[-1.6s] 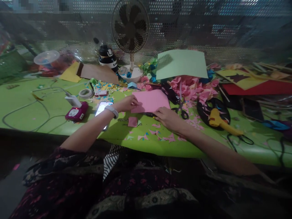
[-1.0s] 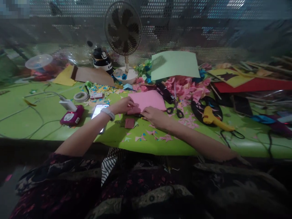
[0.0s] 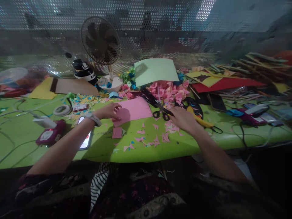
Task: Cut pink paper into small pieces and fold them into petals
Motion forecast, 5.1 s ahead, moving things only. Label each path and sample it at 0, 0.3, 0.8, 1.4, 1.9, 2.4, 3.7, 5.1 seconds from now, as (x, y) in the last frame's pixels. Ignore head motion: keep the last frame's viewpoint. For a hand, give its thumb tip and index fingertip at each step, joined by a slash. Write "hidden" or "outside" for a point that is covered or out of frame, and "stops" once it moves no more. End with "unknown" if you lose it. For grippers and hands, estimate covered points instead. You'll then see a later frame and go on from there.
pink paper sheet: (133, 109) (134, 110) (134, 108) (133, 103) (134, 96) (156, 80) (129, 116) (133, 118)
pink paper strip: hidden hidden hidden (146, 111) (122, 112) hidden (110, 100) (110, 100)
yellow and black utility knife: (168, 112) (165, 112) hidden hidden hidden (177, 120) stops
left hand: (121, 119)/(123, 109) (121, 119)/(123, 108) (121, 118)/(126, 109) (123, 115)/(123, 113) (127, 107)/(126, 105) unknown
right hand: (172, 115)/(168, 111) (166, 113)/(163, 112) (148, 107)/(145, 98) (151, 100)/(149, 99) (150, 99)/(151, 94) (170, 88)/(169, 80) (137, 113)/(144, 118) (135, 138)/(135, 121)

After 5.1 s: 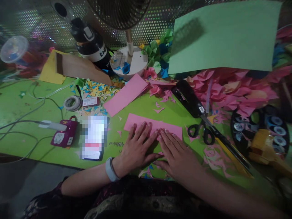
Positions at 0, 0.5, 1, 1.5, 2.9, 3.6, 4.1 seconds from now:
pink paper sheet: (154, 128) (154, 128) (152, 127) (152, 127) (151, 129) (139, 123) (141, 121)
left hand: (160, 156)/(159, 130) (160, 156)/(159, 129) (157, 153)/(160, 131) (157, 154)/(159, 131) (146, 153)/(139, 121) (145, 147)/(139, 118) (146, 148)/(138, 117)
right hand: (154, 159)/(156, 135) (154, 158)/(156, 136) (153, 159)/(156, 136) (151, 159)/(157, 137) (168, 165)/(171, 134) (144, 129)/(152, 131) (149, 129)/(157, 129)

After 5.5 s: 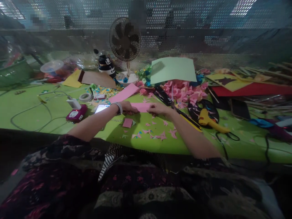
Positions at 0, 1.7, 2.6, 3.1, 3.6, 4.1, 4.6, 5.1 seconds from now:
yellow and black utility knife: (189, 120) (187, 111) (173, 111) (173, 112) (171, 113) (176, 109) (178, 111) (176, 114)
right hand: (147, 111)/(151, 112) (185, 115)/(186, 113) (174, 115)/(173, 114) (172, 115)/(171, 113) (169, 116)/(167, 112) (173, 111)/(173, 107) (175, 115)/(173, 110) (175, 117)/(172, 112)

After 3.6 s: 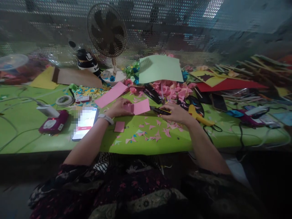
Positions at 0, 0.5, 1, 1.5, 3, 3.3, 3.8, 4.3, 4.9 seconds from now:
yellow and black utility knife: (162, 111) (167, 107) (169, 109) (168, 112) (165, 110) (165, 110) (162, 110) (158, 113) (156, 113)
left hand: (133, 115)/(131, 104) (133, 114)/(128, 104) (134, 114)/(129, 104) (134, 114)/(129, 104) (138, 114)/(135, 102) (138, 114)/(136, 103) (136, 111)/(139, 105) stops
right hand: (161, 115)/(158, 111) (164, 110)/(163, 105) (166, 113)/(164, 108) (166, 116)/(163, 111) (163, 114)/(160, 110) (162, 114)/(159, 110) (159, 114)/(154, 109) (160, 115)/(154, 111) (156, 115)/(153, 111)

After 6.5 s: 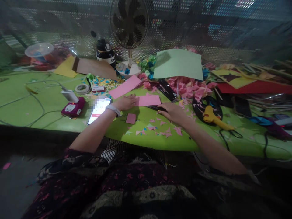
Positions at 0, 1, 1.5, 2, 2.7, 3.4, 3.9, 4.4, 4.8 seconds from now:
yellow and black utility knife: (156, 108) (153, 106) (149, 107) (145, 107) (138, 106) (179, 107) (186, 110) (195, 114) (195, 114)
black-handled scissors: (160, 105) (160, 105) (160, 105) (160, 105) (160, 105) (160, 105) (160, 105) (159, 106) (171, 102)
right hand: (159, 111)/(155, 107) (156, 109)/(154, 105) (151, 109)/(149, 106) (147, 110)/(147, 106) (139, 110)/(139, 106) (179, 111)/(177, 108) (156, 102)/(157, 97) (152, 104)/(153, 98) (170, 93)/(168, 93)

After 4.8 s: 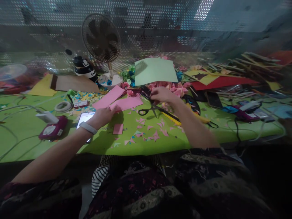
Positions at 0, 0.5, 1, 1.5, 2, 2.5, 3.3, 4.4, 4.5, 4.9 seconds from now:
pink paper sheet: (126, 103) (125, 103) (124, 105) (133, 92) (134, 98) (136, 101) (138, 99) stops
pink paper strip: hidden (130, 106) (117, 105) stops
black-handled scissors: (150, 108) (155, 95) (159, 85) stops
left hand: (110, 112)/(116, 105) (107, 111)/(112, 106) (107, 102)/(107, 102) (133, 93)/(137, 103) (135, 100)/(139, 103) (142, 111)/(141, 104) (136, 101)/(136, 105) (138, 103)/(137, 104) (138, 103)/(137, 104) (142, 112)/(141, 110)

